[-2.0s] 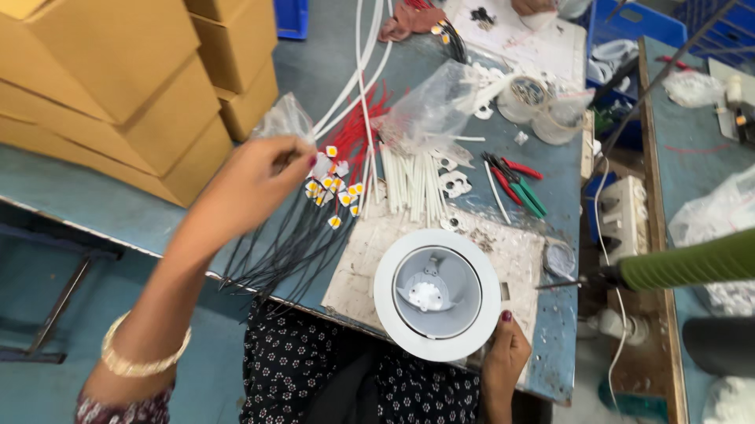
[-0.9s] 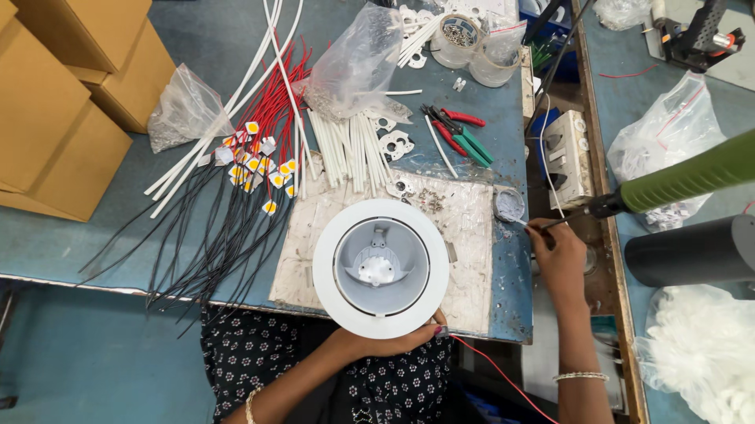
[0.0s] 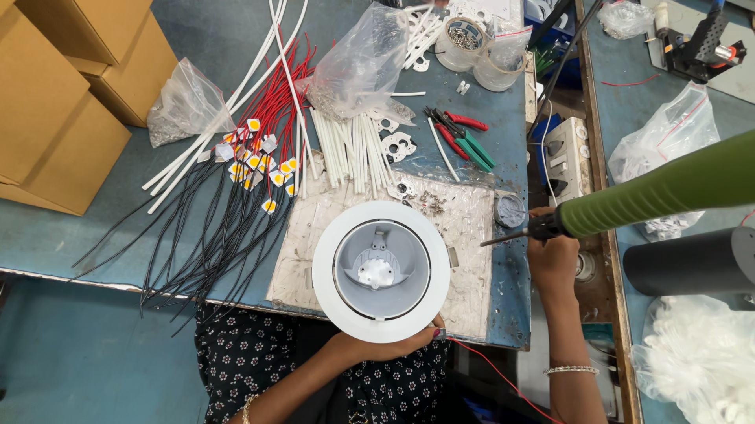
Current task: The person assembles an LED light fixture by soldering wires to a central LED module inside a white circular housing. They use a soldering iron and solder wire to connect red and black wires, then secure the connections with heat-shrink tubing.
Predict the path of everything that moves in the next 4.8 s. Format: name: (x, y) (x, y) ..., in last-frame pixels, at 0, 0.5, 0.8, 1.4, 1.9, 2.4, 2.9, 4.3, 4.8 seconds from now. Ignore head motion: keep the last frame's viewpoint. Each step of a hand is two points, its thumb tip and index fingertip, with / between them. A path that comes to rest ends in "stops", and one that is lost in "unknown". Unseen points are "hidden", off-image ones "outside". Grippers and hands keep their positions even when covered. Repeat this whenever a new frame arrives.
LED chip with red and black wires: (448, 337) (447, 339) (448, 338) (447, 339) (446, 336) (447, 333) (447, 334) (447, 332) (451, 318)
small paste applicator stick: (526, 213) (524, 214) (521, 219) (533, 218) (526, 217) (523, 221) (523, 232) (532, 239) (537, 241)
left hand: (437, 332)/(440, 334) (437, 333)/(440, 333) (437, 334)/(440, 333) (435, 334)/(439, 332) (434, 331)/(431, 331) (434, 330)/(438, 315) stops
right hand: (531, 226)/(532, 216) (534, 222)/(529, 216) (537, 232)/(528, 218) (546, 217)/(544, 214) (541, 213)/(538, 207) (536, 217)/(533, 213) (538, 234)/(536, 229) (545, 241)/(544, 239) (552, 253)/(549, 251)

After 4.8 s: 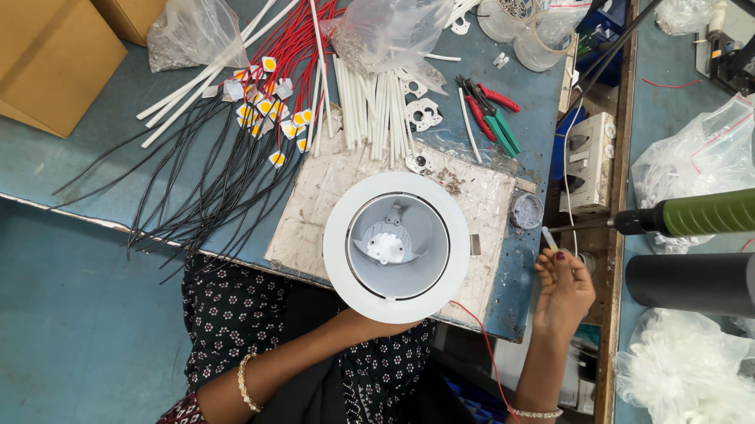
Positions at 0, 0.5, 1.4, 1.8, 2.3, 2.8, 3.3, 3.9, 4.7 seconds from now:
LED chip with red and black wires: (452, 303) (461, 286) (439, 312) (438, 312) (461, 283) stops
small paste applicator stick: (550, 240) (503, 290) (444, 315) (443, 316) (505, 288) (548, 222) (537, 220) (526, 224) (537, 228)
right hand: (562, 255)/(560, 252) (518, 305)/(514, 295) (450, 317)/(454, 312) (452, 325)/(454, 315) (516, 285)/(512, 282) (560, 233)/(560, 226) (546, 226)/(547, 227) (539, 234)/(534, 224) (547, 233)/(545, 227)

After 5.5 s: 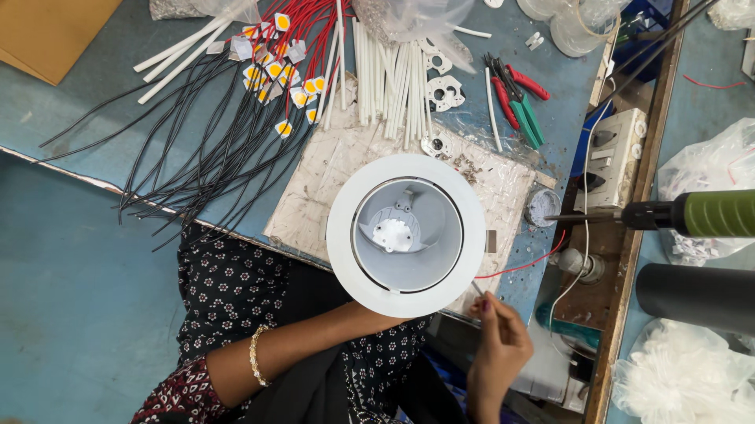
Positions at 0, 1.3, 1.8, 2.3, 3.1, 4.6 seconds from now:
LED chip with red and black wires: (477, 278) (471, 280) (452, 302) (455, 301) (451, 299) (468, 286)
small paste applicator stick: (478, 290) (469, 296) (459, 301) (470, 301) (447, 311) (558, 226)
right hand: (488, 307)/(489, 295) (476, 314)/(478, 302) (463, 314)/(467, 304) (472, 317)/(477, 306) (450, 324)/(457, 314) (567, 234)/(568, 231)

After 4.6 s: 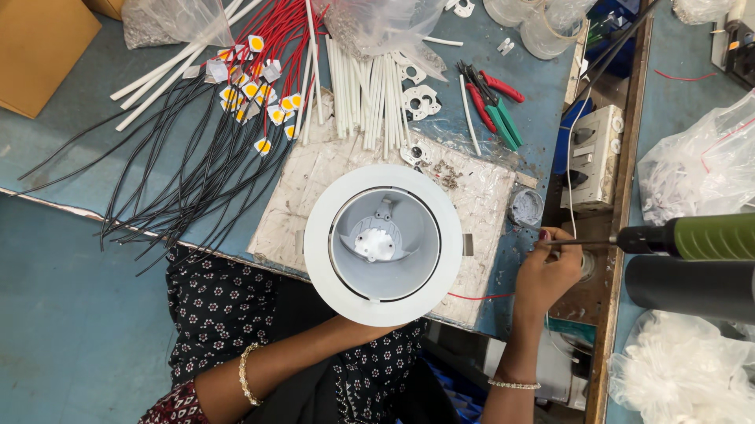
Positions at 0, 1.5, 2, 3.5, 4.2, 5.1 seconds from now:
small paste applicator stick: (536, 230) (529, 229) (531, 232) (524, 232) (525, 234) (444, 323)
right hand: (544, 237)/(546, 233) (539, 232)/(538, 230) (541, 232)/(538, 231) (536, 234)/(530, 232) (533, 232)/(529, 232) (452, 330)/(458, 322)

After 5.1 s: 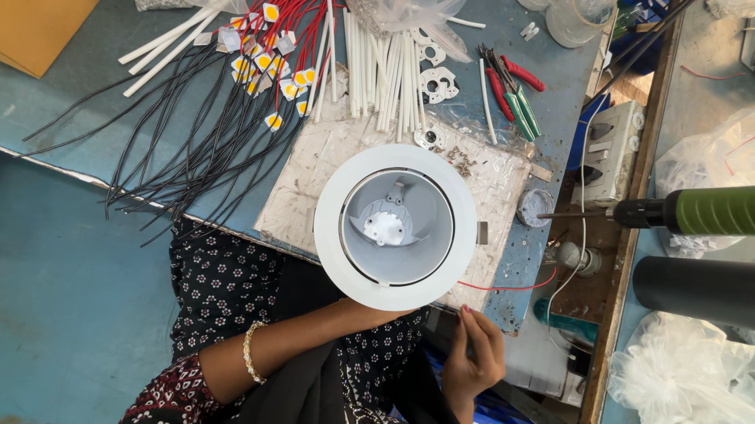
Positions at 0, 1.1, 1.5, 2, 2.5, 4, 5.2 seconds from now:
LED chip with red and black wires: (458, 284) (462, 283) (458, 283) (459, 281) (471, 336) (397, 237) (397, 237)
small paste applicator stick: (455, 309) (556, 248) (553, 226) stops
white LED holder plate: (438, 85) (438, 85) (438, 85) (438, 85) (438, 85) (434, 72) (386, 229)
left hand: (416, 307)/(432, 290) (420, 303)/(435, 287) (419, 305)/(431, 289) (429, 297)/(441, 285) (448, 363)/(427, 357) (276, 188)/(284, 187) (262, 182)/(269, 178)
right hand: (461, 316)/(468, 309) (554, 260)/(551, 253) (564, 233)/(562, 229) (482, 300)/(492, 275) (524, 353)/(487, 344) (443, 102)/(422, 64) (393, 217)/(383, 210)

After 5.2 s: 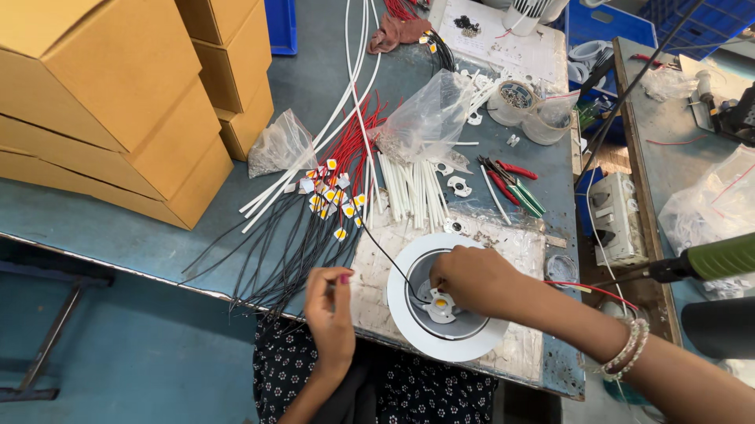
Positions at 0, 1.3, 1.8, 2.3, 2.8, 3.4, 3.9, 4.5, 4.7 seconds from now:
white LED holder plate: (440, 306) (457, 315) (454, 316) (456, 314) (451, 314) stops
left hand: (349, 276)/(353, 273) (454, 291)/(457, 279) (460, 295)/(459, 280) (454, 301)/(455, 290) (458, 295)/(458, 287) (464, 290)/(458, 282) (444, 302)/(455, 282) (444, 301)/(454, 287) (436, 308)/(451, 287)
right hand: (446, 288)/(436, 286) (495, 308)/(496, 294) (494, 304)/(493, 291) stops

